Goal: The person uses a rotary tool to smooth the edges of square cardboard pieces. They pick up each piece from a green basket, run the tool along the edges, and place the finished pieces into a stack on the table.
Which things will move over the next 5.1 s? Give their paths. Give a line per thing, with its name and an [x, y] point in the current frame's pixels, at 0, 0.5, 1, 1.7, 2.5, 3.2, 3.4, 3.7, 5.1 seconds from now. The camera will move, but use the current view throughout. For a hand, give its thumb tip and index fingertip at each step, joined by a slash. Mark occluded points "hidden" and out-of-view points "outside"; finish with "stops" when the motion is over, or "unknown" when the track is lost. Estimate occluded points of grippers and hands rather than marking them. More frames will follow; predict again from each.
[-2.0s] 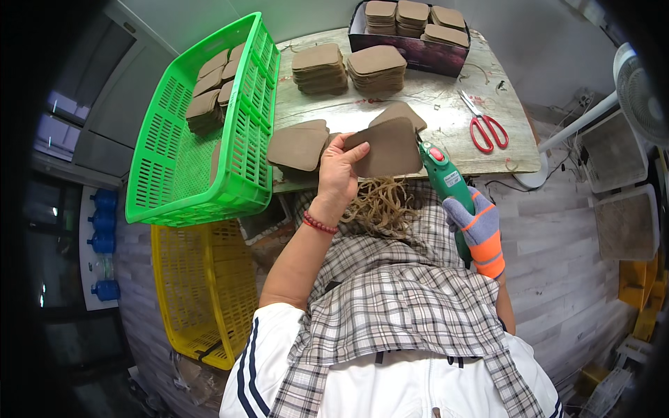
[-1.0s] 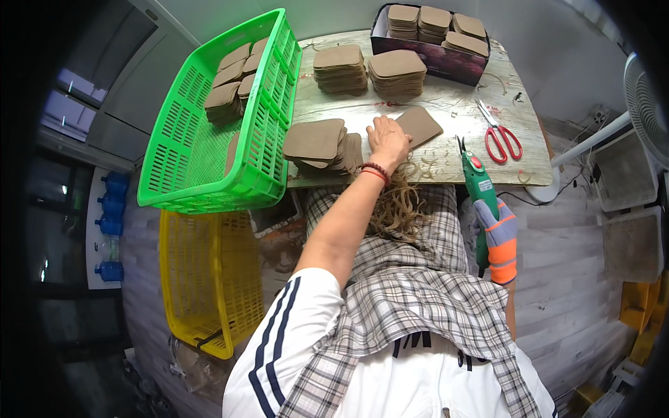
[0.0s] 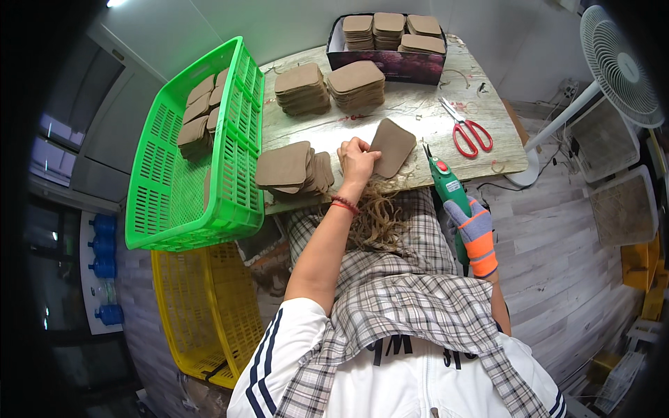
green electric cutter: [450, 189] [446, 187] [449, 185] [454, 184] [433, 197] [423, 206] [421, 208] [418, 212] [450, 189]
brown cardboard piece: [391, 147] [378, 121] [388, 122] [392, 155] [377, 186] [346, 174] [348, 178] [361, 197] [281, 159]
left hand: [376, 152]/[366, 149] [379, 133]/[373, 121] [392, 136]/[386, 123] [387, 167]/[385, 147] [362, 190]/[371, 173] [337, 163]/[335, 150] [342, 167]/[342, 154] [361, 186]/[364, 174] [380, 148]/[369, 143]
right hand: [447, 205]/[452, 206] [444, 204]/[447, 203] [446, 204]/[449, 203] [456, 201]/[456, 203] [434, 219]/[437, 209] [428, 228]/[429, 218] [426, 230]/[427, 220] [422, 234]/[425, 221] [449, 204]/[452, 206]

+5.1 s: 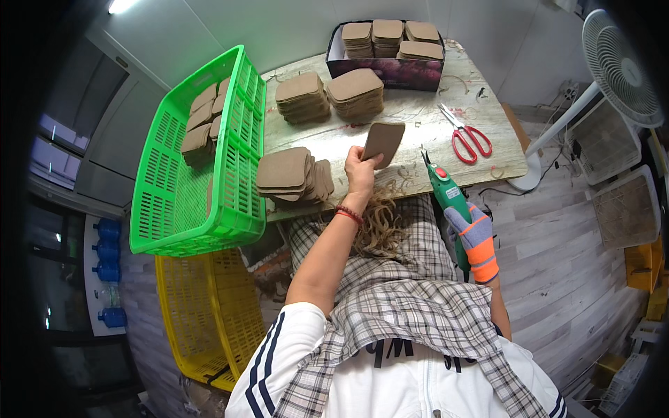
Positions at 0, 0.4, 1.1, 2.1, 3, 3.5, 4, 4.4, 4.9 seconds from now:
green electric cutter: [450, 195] [442, 197] [454, 190] [430, 205] [426, 209] [420, 217] [420, 217] [416, 218] [414, 215]
brown cardboard piece: [383, 144] [372, 134] [406, 166] [375, 190] [367, 196] [348, 182] [346, 179] [355, 190] [366, 217]
left hand: [381, 156]/[370, 151] [383, 148]/[374, 137] [411, 180]/[407, 165] [361, 202]/[372, 181] [354, 201]/[363, 185] [338, 175]/[338, 162] [335, 171]/[336, 158] [350, 180]/[352, 169] [370, 206]/[379, 184]
right hand: [448, 211]/[451, 212] [441, 215]/[444, 212] [452, 208]/[455, 208] [432, 225]/[434, 216] [429, 230]/[430, 221] [423, 238]/[426, 227] [423, 239]/[427, 227] [419, 239]/[424, 226] [418, 236]/[422, 222]

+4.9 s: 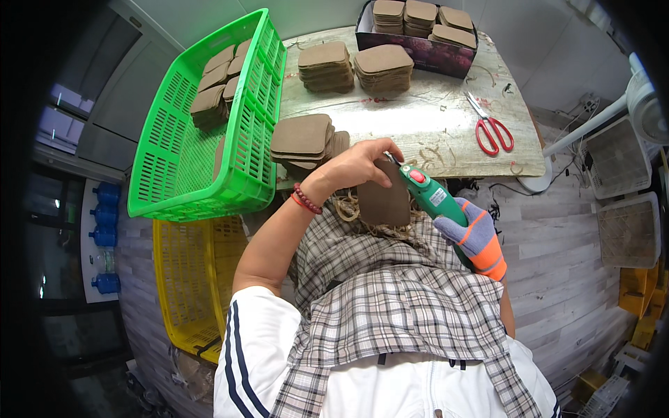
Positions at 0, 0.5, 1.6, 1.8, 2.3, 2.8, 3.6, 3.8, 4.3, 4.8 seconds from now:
green electric cutter: [434, 199] [443, 191] [447, 187] [444, 187] [467, 147] [454, 141] [461, 129] [460, 129] [464, 136] [454, 136]
brown cardboard piece: [384, 194] [307, 139] hidden hidden hidden hidden hidden hidden hidden hidden
small stack of cardboard pieces: [301, 139] [301, 139] [319, 147] [326, 145] [405, 130] [406, 130] [159, 155] [188, 169] [211, 178] [206, 176]
left hand: [389, 183]/[400, 162] [292, 126]/[291, 115] [314, 158]/[299, 122] [321, 160]/[303, 122] [392, 135]/[395, 112] [398, 137]/[397, 116] [168, 142]/[175, 141] [193, 161]/[195, 164] [212, 175]/[216, 185] [191, 127]/[190, 127]
right hand: [437, 221]/[441, 207] [445, 211]/[447, 202] [448, 205]/[450, 201] [446, 205]/[448, 200] [462, 162]/[467, 167] [450, 152]/[453, 159] [462, 138]/[474, 148] [458, 138]/[470, 146] [467, 145]/[475, 152] [452, 146]/[464, 149]

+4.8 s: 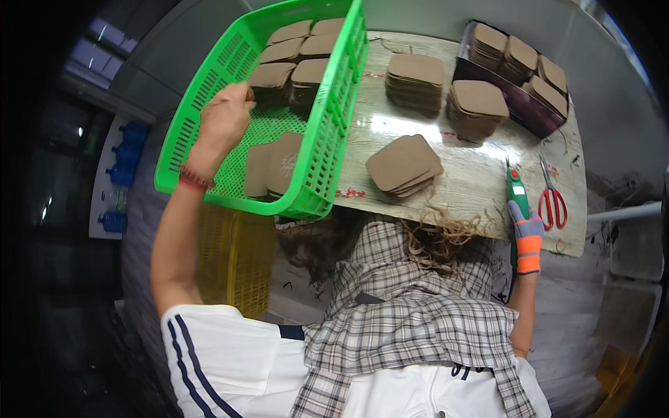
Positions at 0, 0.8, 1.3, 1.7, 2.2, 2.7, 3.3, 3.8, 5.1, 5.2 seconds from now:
green electric cutter: [516, 193] [512, 190] [483, 187] [482, 192] [500, 210] [501, 212] [504, 212] [506, 216] stops
small stack of cardboard pieces: [403, 165] [421, 171] [436, 173] [428, 187] [226, 133] [257, 159] [251, 172] [251, 172] [261, 180] [265, 172]
left hand: [255, 110]/[254, 108] [412, 175]/[401, 151] [421, 183]/[424, 156] [420, 185]/[423, 165] [223, 121]/[228, 120] [252, 154]/[248, 158] [263, 153]/[255, 147] [266, 126]/[265, 127] [282, 163]/[273, 144] [274, 155]/[271, 146]
right hand: [512, 204]/[520, 207] [504, 198]/[516, 205] [472, 203]/[484, 201] [473, 207]/[482, 204] [496, 224]/[499, 222] [498, 227]/[501, 223] [501, 225]/[503, 227] [502, 230]/[505, 230] stops

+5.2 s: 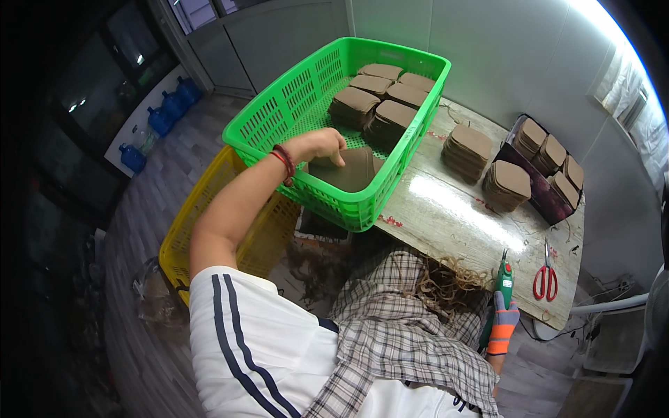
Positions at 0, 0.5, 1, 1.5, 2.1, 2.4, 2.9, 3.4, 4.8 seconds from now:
green electric cutter: [504, 285] [503, 285] [505, 288] [507, 289] [514, 300] [512, 294] [510, 298] [510, 296] [528, 305]
small stack of cardboard pieces: [337, 170] [323, 161] [333, 164] stops
tall stack of cardboard pieces: [466, 153] [466, 153] [466, 153] [466, 153] [466, 164] [457, 199] [485, 222] [496, 237] [496, 237]
brown cardboard piece: hidden hidden hidden hidden hidden hidden [489, 212] [498, 217] [514, 261]
left hand: [341, 163]/[340, 155] [309, 156]/[301, 160] [340, 149]/[341, 151] [407, 88]/[407, 80] [470, 144]/[459, 141] [462, 174]/[447, 170] [474, 208]/[470, 190] [483, 211]/[475, 207] [492, 260]/[498, 244]
right hand: [499, 295]/[501, 297] [499, 294]/[500, 296] [499, 297]/[501, 299] [498, 297]/[501, 300] [505, 307]/[507, 307] [505, 304]/[507, 305] [500, 309]/[506, 307] [499, 309]/[506, 305] [518, 320]/[520, 312]

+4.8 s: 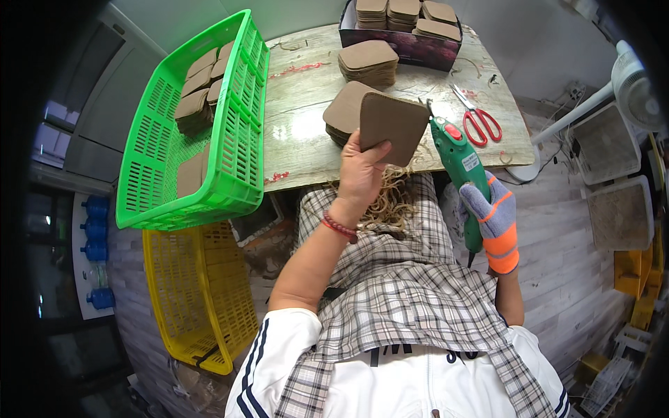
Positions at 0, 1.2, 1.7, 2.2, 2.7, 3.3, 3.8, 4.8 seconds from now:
green electric cutter: [463, 164] [431, 200] [419, 212] [412, 206] [441, 188] [441, 183] [450, 175] [451, 184]
brown cardboard piece: [394, 129] [337, 180] [324, 187] [354, 221] [305, 149] stops
brown cardboard piece: [346, 107] [346, 107] [346, 107] [346, 107] [346, 107] [363, 98] [372, 94] [372, 129]
left hand: [387, 144]/[380, 124] [336, 174]/[329, 157] [333, 172]/[331, 160] [363, 204]/[374, 164] [318, 131]/[299, 115] [356, 116]/[340, 109] [374, 110]/[372, 101] [356, 140]/[358, 122]
right hand: [461, 187]/[461, 176] [435, 225]/[437, 208] [425, 238]/[427, 215] [419, 232]/[421, 209] [441, 210]/[445, 197] [441, 205]/[445, 194] [447, 198]/[451, 187] [451, 210]/[454, 196]

